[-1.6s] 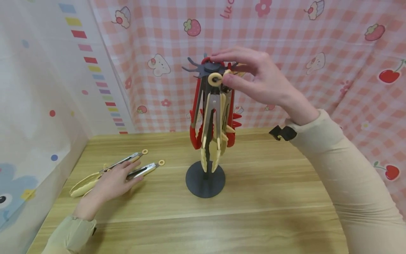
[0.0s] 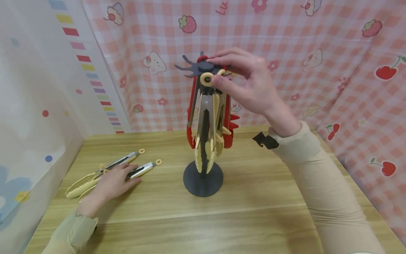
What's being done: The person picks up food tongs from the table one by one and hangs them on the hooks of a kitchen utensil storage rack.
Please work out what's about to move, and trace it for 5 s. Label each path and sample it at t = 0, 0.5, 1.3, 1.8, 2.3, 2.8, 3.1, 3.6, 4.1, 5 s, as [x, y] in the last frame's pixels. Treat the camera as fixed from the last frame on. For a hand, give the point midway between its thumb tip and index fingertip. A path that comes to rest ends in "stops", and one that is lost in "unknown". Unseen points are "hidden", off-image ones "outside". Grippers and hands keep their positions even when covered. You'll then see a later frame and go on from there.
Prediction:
yellow-tipped steel tongs with ring: [131, 174] [131, 175] [131, 174] [130, 173] [129, 173] [130, 171] [130, 170] [131, 169] [133, 167] [136, 163]
left hand: [143, 171] [141, 170] [141, 171] [140, 169] [140, 167] [141, 165] [141, 163] [143, 162] [144, 159] [147, 156]

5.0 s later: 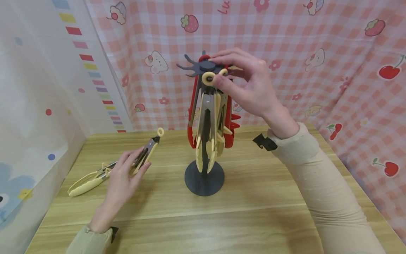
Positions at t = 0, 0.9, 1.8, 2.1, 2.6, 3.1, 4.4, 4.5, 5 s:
yellow-tipped steel tongs with ring: [138, 162] [144, 153] [147, 149] [148, 148] [150, 146] [155, 141] [161, 131] [161, 129] [161, 125]
left hand: [149, 155] [153, 146] [157, 142] [158, 141] [160, 139] [163, 135] [168, 125] [168, 123] [168, 118]

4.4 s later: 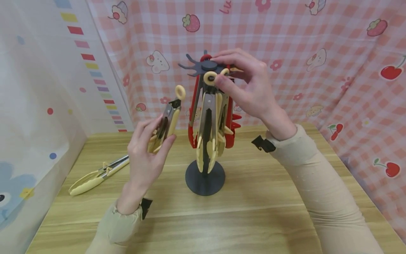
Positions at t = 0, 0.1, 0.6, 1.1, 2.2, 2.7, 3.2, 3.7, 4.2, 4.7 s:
yellow-tipped steel tongs with ring: [162, 131] [162, 129] [163, 125] [164, 122] [171, 118] [172, 117] [173, 116] [175, 116] [178, 116] [181, 118]
left hand: [170, 125] [170, 123] [169, 118] [171, 116] [177, 113] [177, 113] [179, 112] [180, 113] [182, 114] [185, 115]

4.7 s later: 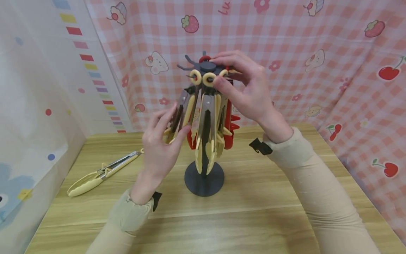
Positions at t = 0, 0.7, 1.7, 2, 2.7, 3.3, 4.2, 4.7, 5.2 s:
yellow-tipped steel tongs with ring: [180, 119] [187, 121] [190, 122] stops
left hand: [184, 116] [187, 120] [189, 121] [190, 121] [190, 120] [187, 122] [170, 127] [162, 129] [157, 135]

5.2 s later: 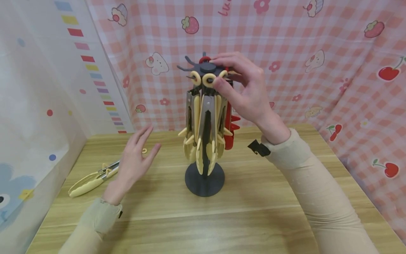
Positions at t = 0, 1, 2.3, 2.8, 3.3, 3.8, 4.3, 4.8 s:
left hand: [157, 135] [149, 142] [139, 151] [137, 152] [136, 155] [135, 157] stops

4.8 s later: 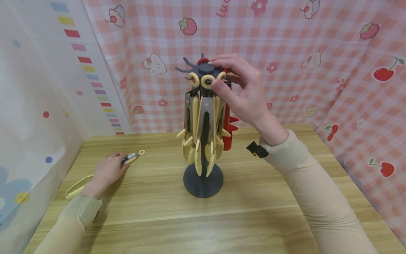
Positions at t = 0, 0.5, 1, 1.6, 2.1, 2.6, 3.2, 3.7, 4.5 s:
yellow-tipped steel tongs with ring: [108, 171] [108, 172] [109, 171] [111, 170] [113, 168] [116, 165] [120, 162] [123, 158] [125, 153]
left hand: [131, 160] [131, 159] [131, 158] [132, 156] [133, 155] [135, 153] [137, 151] [137, 148] [139, 141]

